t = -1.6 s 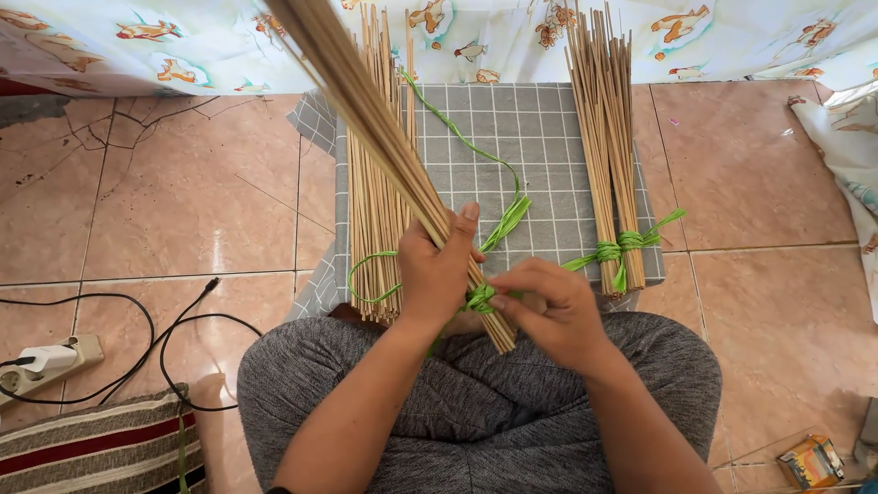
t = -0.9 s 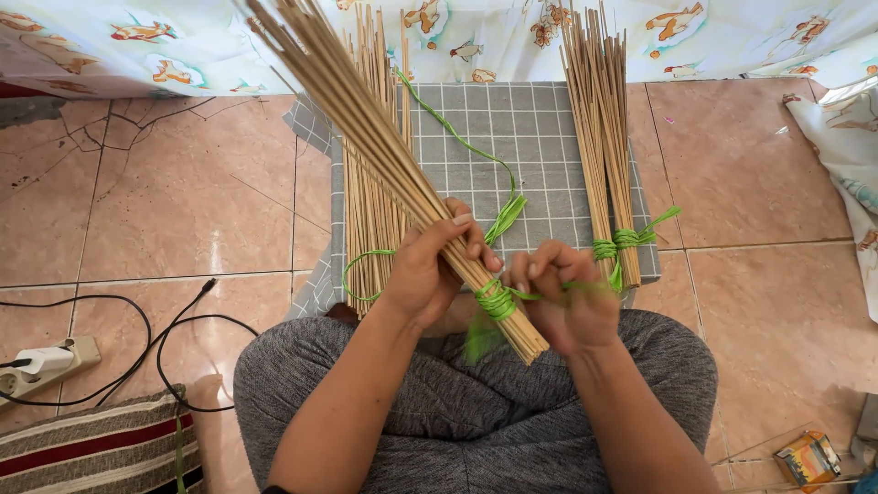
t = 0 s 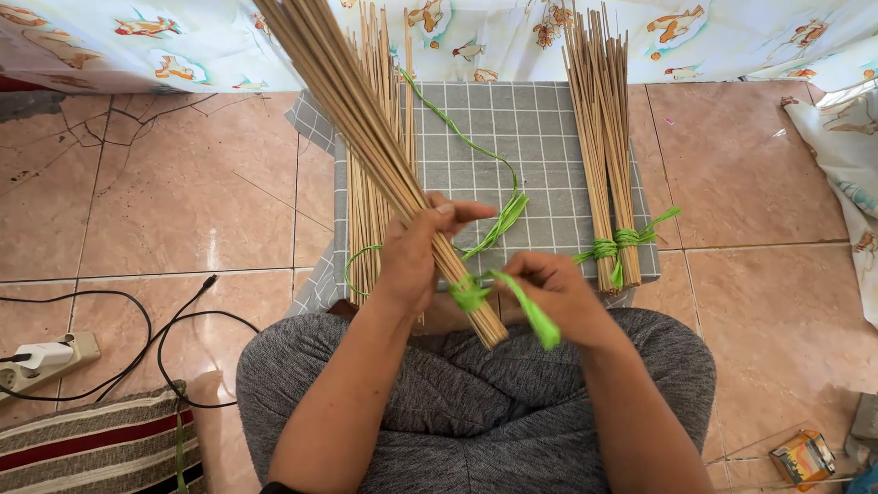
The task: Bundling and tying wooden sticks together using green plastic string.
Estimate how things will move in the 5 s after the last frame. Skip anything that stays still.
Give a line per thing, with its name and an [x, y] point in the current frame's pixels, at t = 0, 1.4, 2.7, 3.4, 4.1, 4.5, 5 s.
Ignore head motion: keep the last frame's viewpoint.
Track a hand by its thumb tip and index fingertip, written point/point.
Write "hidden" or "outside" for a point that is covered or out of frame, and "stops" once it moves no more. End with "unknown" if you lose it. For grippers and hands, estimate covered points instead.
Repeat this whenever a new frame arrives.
bundle of wooden sticks: [384, 162] [395, 160] [376, 164] [418, 167] stops
green plastic string: [473, 292] [483, 304] [496, 75] stops
green plastic string: [510, 207] [510, 207] [506, 215] [560, 217] [580, 186] [530, 183] [573, 199]
left hand: [445, 208]/[441, 224] [462, 204]/[480, 213] [412, 194]/[414, 196] [440, 208]/[404, 176] stops
right hand: [499, 285]/[493, 292] [472, 304]/[453, 281] [500, 208]/[533, 178] [545, 245]/[555, 236] [544, 224]/[546, 196] [523, 142]/[536, 125] [577, 143]/[578, 139]

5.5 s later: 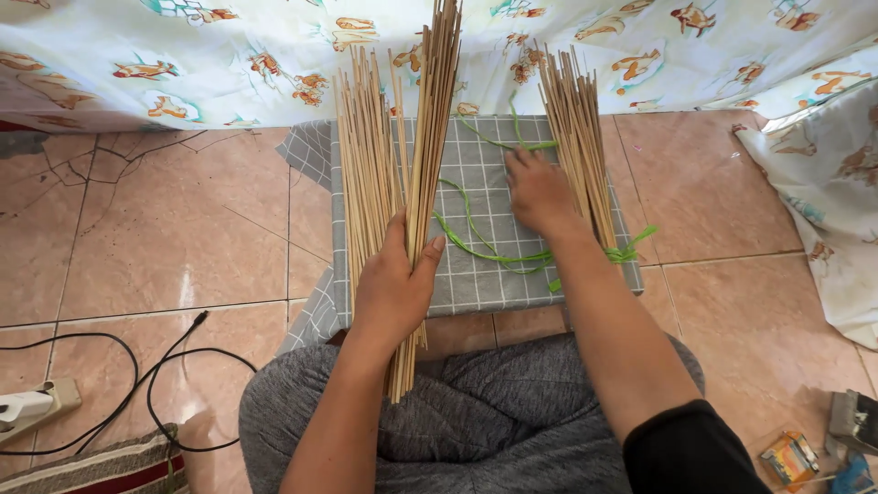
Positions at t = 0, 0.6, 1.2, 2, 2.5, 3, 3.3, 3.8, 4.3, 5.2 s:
bundle of wooden sticks: [424, 192] [420, 192] [434, 219] [427, 217] [420, 198] [418, 201] [419, 198] [425, 194] [426, 184] [426, 184]
bundle of wooden sticks: [593, 167] [593, 167] [593, 167] [593, 167] [593, 167] [593, 167] [593, 167] [593, 167] [593, 167] [634, 163]
green plastic string: [538, 220] [550, 227] [553, 251] [543, 206] [546, 201] [544, 202] [544, 202] [544, 202] [525, 217] [553, 253]
left hand: [438, 238]/[401, 217] [436, 238]/[402, 215] [444, 252]/[408, 215] [433, 241]/[403, 192] [426, 224]/[408, 175] [418, 219]/[397, 172] [440, 212]/[409, 174] [441, 238]/[443, 198] [450, 247]/[434, 210] [452, 250]/[431, 205]
right hand: [510, 176]/[506, 156] [549, 124]/[547, 126] [572, 324]/[569, 291] [526, 237]/[518, 225] [526, 242]/[526, 233] [521, 247]/[523, 236] [521, 248]/[522, 235] [522, 250]/[521, 234] [508, 248]/[506, 230] [622, 230]/[631, 206]

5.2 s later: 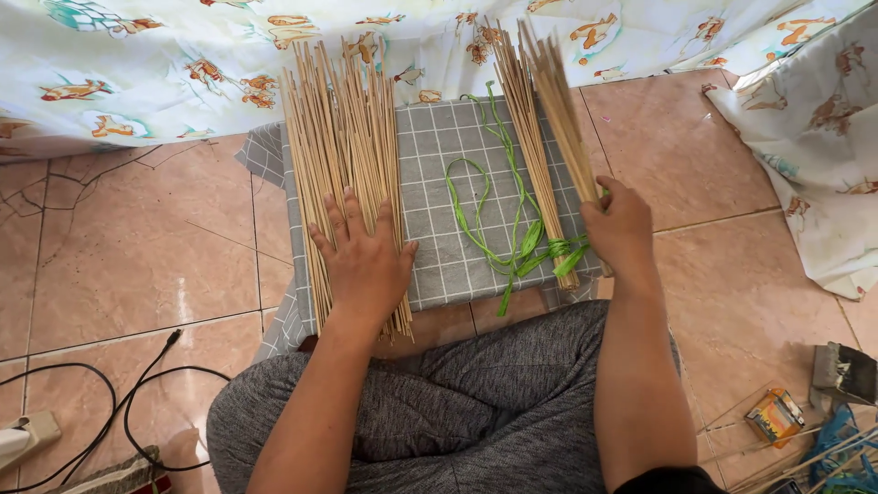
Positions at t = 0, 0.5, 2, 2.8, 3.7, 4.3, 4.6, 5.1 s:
bundle of wooden sticks: [569, 144] [511, 173] [261, 186] [270, 198] [296, 201] [345, 207] [343, 209] [291, 209]
green plastic string: [593, 231] [577, 292] [411, 302] [401, 301] [402, 309] [395, 334] [397, 338] [396, 326]
left hand: [412, 248]/[385, 204] [474, 257]/[459, 223] [346, 208]/[351, 205] [325, 198]/[342, 204] [342, 198]/[362, 211] [360, 196]/[396, 195] [358, 198]/[402, 194] [312, 198]/[349, 202]
right hand: [588, 211]/[597, 185] [562, 265]/[561, 227] [428, 300]/[427, 301] [423, 304]/[417, 302] [422, 304]/[416, 309] [426, 323]/[425, 330] [431, 343]/[427, 344] [521, 219]/[450, 218]

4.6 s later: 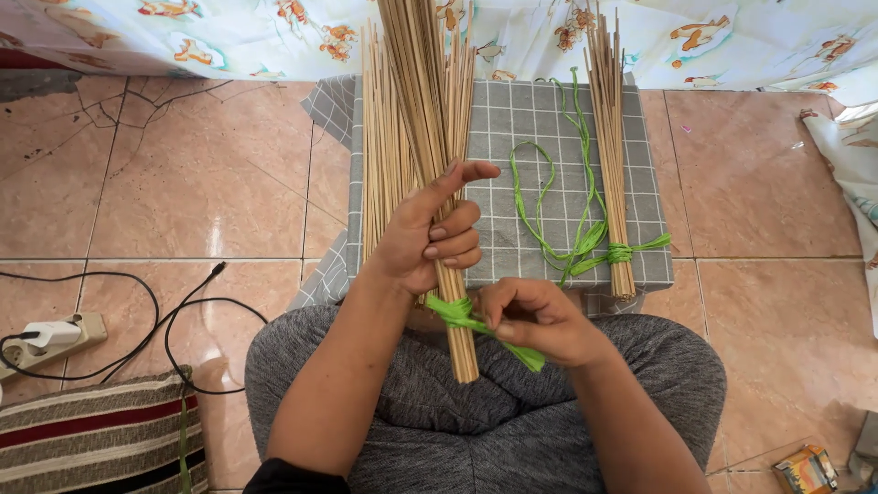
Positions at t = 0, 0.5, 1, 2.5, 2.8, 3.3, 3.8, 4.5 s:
bundle of wooden sticks: [432, 172] [385, 161] [391, 153] [390, 156] [397, 158] [399, 158] [407, 153] hidden
green plastic string: [458, 312] [469, 298] [489, 302] [604, 254] [605, 252] [602, 252] [672, 239] [571, 197]
left hand: [451, 163]/[495, 167] [407, 154]/[444, 165] [425, 155]/[442, 188] [404, 173]/[373, 140] [427, 163]/[376, 142] [433, 165]/[386, 152] [438, 166]/[392, 150] [433, 156]/[391, 142]
right hand: [495, 323]/[489, 323] [605, 216]/[526, 201] [464, 311]/[447, 291] [588, 254]/[585, 244] [588, 253]/[584, 244] [585, 253]/[581, 242] [655, 230]/[657, 208] [546, 224]/[615, 144]

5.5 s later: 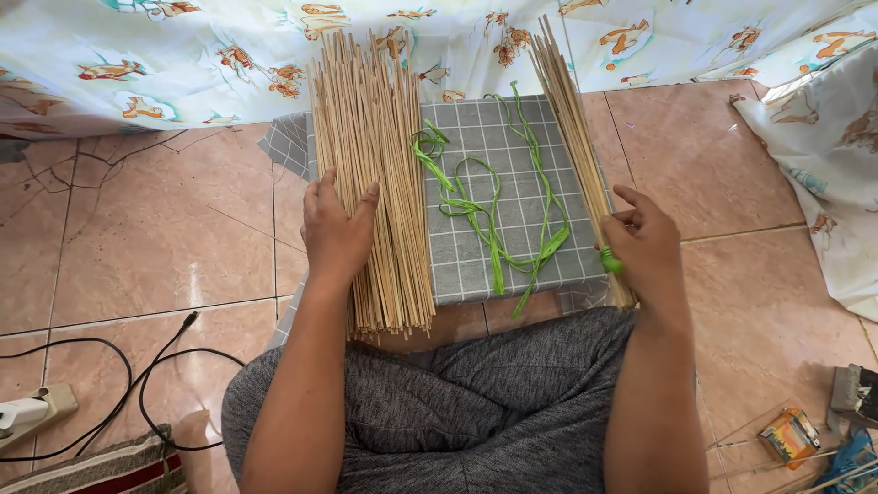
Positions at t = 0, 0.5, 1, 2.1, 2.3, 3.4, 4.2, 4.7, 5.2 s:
bundle of wooden sticks: [583, 165] [524, 172] [387, 156] [357, 163] [371, 162] [338, 177] [334, 166] [381, 170] [213, 165]
green plastic string: [610, 259] [611, 295] [460, 285] [446, 273] [445, 276] [420, 273] [437, 275] [461, 305] [540, 309]
left hand: [372, 183]/[332, 173] [433, 207]/[416, 186] [443, 204]/[447, 209] [420, 209]/[423, 211] [425, 206]/[432, 211] [374, 193]/[387, 200] [392, 205]/[405, 205] [439, 222]/[450, 232] [311, 214]/[337, 206]
right hand: [611, 224]/[616, 190] [592, 249]/[572, 214] [556, 222]/[533, 218] [466, 270]/[467, 267] [462, 273]/[459, 275] [559, 257]/[526, 268] [557, 229]/[539, 263] [471, 278]/[438, 288] [524, 265]/[513, 266]

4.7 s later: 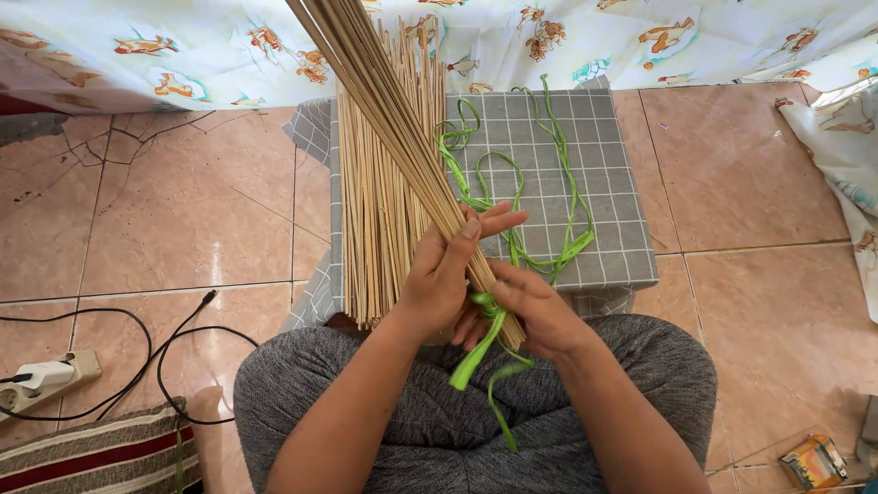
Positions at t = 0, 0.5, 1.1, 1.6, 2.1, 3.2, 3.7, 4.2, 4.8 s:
bundle of wooden sticks: [414, 165] [249, 152] [409, 172] [455, 165] [446, 167] [398, 185] stops
green plastic string: [488, 307] [569, 316] [553, 182] [538, 153] stops
left hand: [472, 221]/[482, 232] [342, 206]/[368, 199] [456, 253]/[473, 255] [476, 254]/[485, 281] [444, 249]/[420, 228] [408, 229]/[379, 184] [428, 224]/[386, 190] [459, 223]/[403, 175] [456, 229]/[409, 181]
right hand: [499, 279]/[462, 287] [552, 269]/[540, 268] [565, 181]/[581, 129] [537, 202]/[558, 159] [463, 246]/[451, 211] [476, 234]/[505, 197] [476, 236]/[503, 198] [483, 226]/[496, 197] [497, 219]/[512, 190]

